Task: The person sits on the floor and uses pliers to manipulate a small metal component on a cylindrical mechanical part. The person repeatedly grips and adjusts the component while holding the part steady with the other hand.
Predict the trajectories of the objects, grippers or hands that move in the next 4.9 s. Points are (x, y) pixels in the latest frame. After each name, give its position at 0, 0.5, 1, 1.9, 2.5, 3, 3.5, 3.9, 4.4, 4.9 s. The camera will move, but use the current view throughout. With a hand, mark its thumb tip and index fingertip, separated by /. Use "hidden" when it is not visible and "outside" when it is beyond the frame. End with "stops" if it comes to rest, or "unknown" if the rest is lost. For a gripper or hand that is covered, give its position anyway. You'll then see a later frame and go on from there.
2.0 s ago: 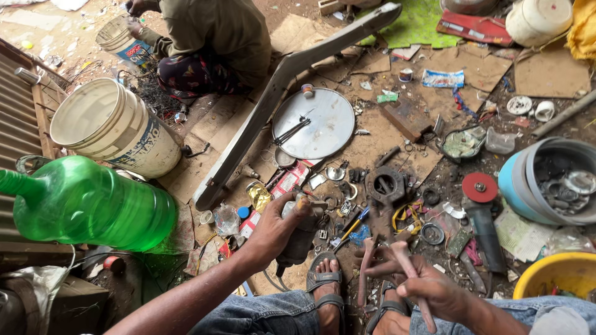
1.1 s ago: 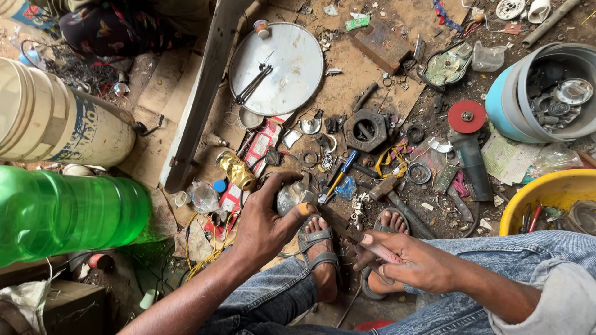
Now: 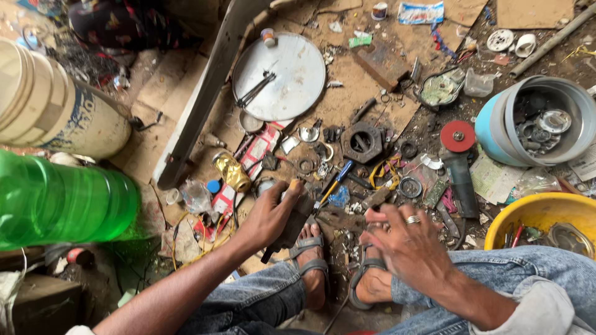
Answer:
grey cylindrical metal motor: (292, 216) (295, 220) (311, 223) (321, 227) (318, 227) (317, 227) (313, 221) (306, 212) (312, 214) (313, 213)
pliers with pink handles: (371, 225) (374, 219) (381, 204) (363, 201) (355, 197) (354, 196) (348, 184) (352, 176) (354, 180) (349, 189)
left hand: (297, 188)/(295, 195) (296, 179)/(308, 194) (311, 181)/(324, 200) (322, 191)/(325, 204) (319, 189)/(323, 202) (321, 192)/(321, 206) (317, 187)/(311, 193) (301, 177)/(311, 190) (308, 179)/(316, 190) (307, 180)/(316, 194)
right hand: (377, 246)/(364, 233) (367, 233)/(372, 237) (366, 223)/(359, 204) (343, 220)/(349, 200) (340, 219)/(345, 203) (340, 220)/(344, 207) (340, 210)/(343, 196) (331, 210)/(336, 183) (332, 206)/(338, 192) (335, 205)/(337, 192)

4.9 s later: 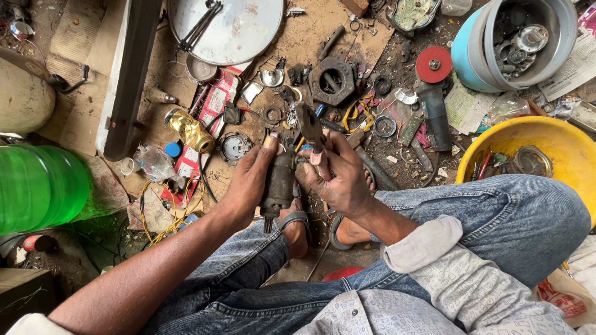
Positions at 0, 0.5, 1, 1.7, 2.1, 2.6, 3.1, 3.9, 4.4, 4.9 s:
grey cylindrical metal motor: (280, 179) (281, 184) (275, 181) (263, 177) (275, 181) (284, 172) (280, 170) (297, 199) (297, 199) (278, 176)
pliers with pink handles: (316, 149) (320, 150) (333, 142) (365, 163) (391, 169) stops
left hand: (268, 143)/(282, 157) (272, 142)/(289, 157) (262, 139)/(288, 161) (213, 135)/(276, 154) (284, 194)/(281, 146) (305, 209)/(278, 132) (306, 201)/(271, 129) (307, 229)/(307, 162) (303, 230)/(303, 164) (269, 176)/(295, 151)
right hand: (302, 168)/(303, 153) (300, 175)/(302, 155) (312, 168)/(319, 157) (357, 163)/(368, 161) (318, 176)/(309, 154) (310, 176)/(315, 167) (308, 174)/(312, 163) (303, 182)/(292, 175) (309, 175)/(295, 176) (337, 146)/(323, 142)

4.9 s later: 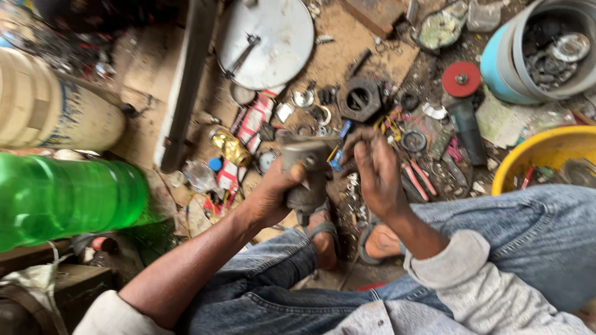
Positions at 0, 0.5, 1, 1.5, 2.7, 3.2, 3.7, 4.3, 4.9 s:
grey cylindrical metal motor: (305, 175) (298, 156) (279, 154) (266, 157) (245, 209) (260, 203) (271, 197) (275, 199) (279, 202)
pliers with pink handles: (416, 174) (416, 174) (416, 174) (416, 174) (346, 221) (340, 225) (345, 228) (351, 231) (350, 228)
short yellow cable piece: (389, 128) (389, 128) (389, 128) (389, 125) (395, 94) stops
left hand: (295, 173)/(322, 153) (287, 172)/(302, 139) (219, 123)/(267, 117) (249, 129)/(264, 129) (218, 189)/(225, 181) (240, 189)/(233, 180) (253, 188)/(238, 177) (260, 192)/(243, 181) (266, 193)/(244, 185)
right hand: (360, 147)/(349, 145) (317, 192)/(309, 173) (306, 195)/(316, 163) (380, 131)/(384, 122) (368, 245)/(345, 235) (369, 254)/(336, 238) (366, 262)/(343, 250) (374, 263)/(353, 259) (366, 251)/(349, 229)

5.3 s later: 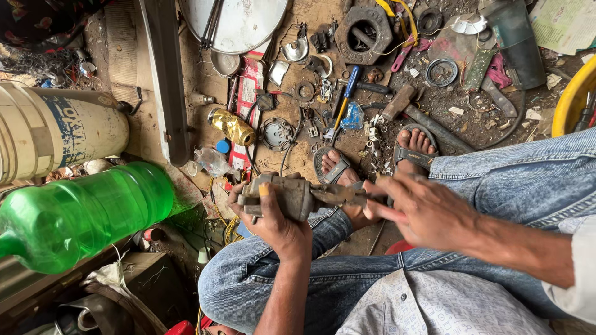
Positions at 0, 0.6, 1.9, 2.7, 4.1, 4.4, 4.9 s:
left hand: (265, 188)/(246, 184) (261, 199)/(239, 189) (265, 201)/(242, 189) (265, 199)/(242, 190) (265, 197)/(240, 188) (268, 203)/(243, 189) (264, 200)/(242, 189)
right hand: (389, 213)/(373, 186) (398, 237)/(365, 218) (395, 231)/(384, 223) (387, 214)/(376, 209) (384, 206)/(389, 203) (408, 232)/(392, 225) (388, 217)/(376, 216)

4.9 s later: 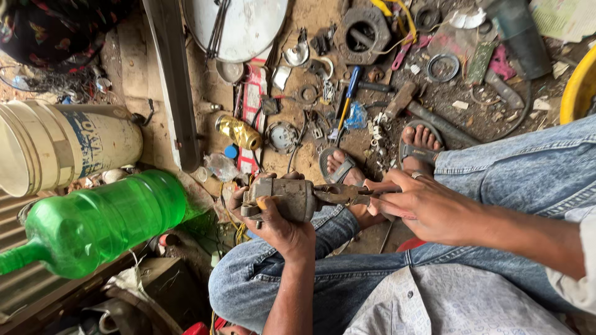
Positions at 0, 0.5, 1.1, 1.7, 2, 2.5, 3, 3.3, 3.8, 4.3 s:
pliers with pink handles: (369, 196) (368, 188) (370, 189) (372, 189) (374, 206) (369, 201) (369, 192) (375, 205) (378, 207) (374, 203)
left hand: (263, 200)/(243, 190) (264, 199)/(243, 191) (265, 201)/(243, 190) (267, 202)/(243, 191) (269, 206)/(244, 190) (267, 202)/(245, 190) (269, 203)/(243, 191) stops
right hand: (390, 212)/(377, 212) (387, 203)/(386, 194) (387, 202)/(385, 188) (382, 205)/(388, 193) (411, 228)/(410, 219) (390, 215)/(374, 211) (385, 207)/(385, 201) (396, 222)/(389, 219) (412, 227)/(411, 225) (399, 222)/(381, 218)

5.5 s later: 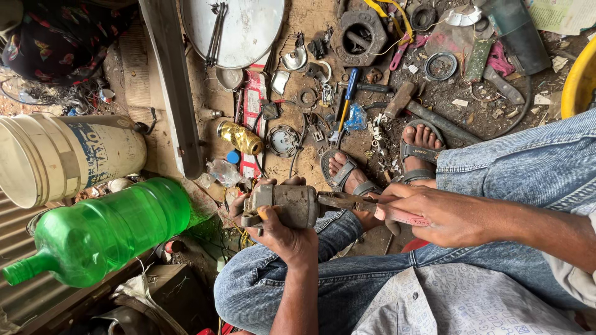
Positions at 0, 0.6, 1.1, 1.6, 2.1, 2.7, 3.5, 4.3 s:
pliers with pink handles: (374, 207) (379, 214) (376, 207) (374, 191) (374, 207) (372, 194) (375, 206) (372, 195)
right hand: (410, 229)/(372, 217) (421, 248)/(405, 244) (411, 227)/(382, 213) (390, 206)/(396, 197) (414, 232)/(379, 212) (387, 206)/(384, 197) (408, 229)/(404, 228) (383, 209)/(386, 205)

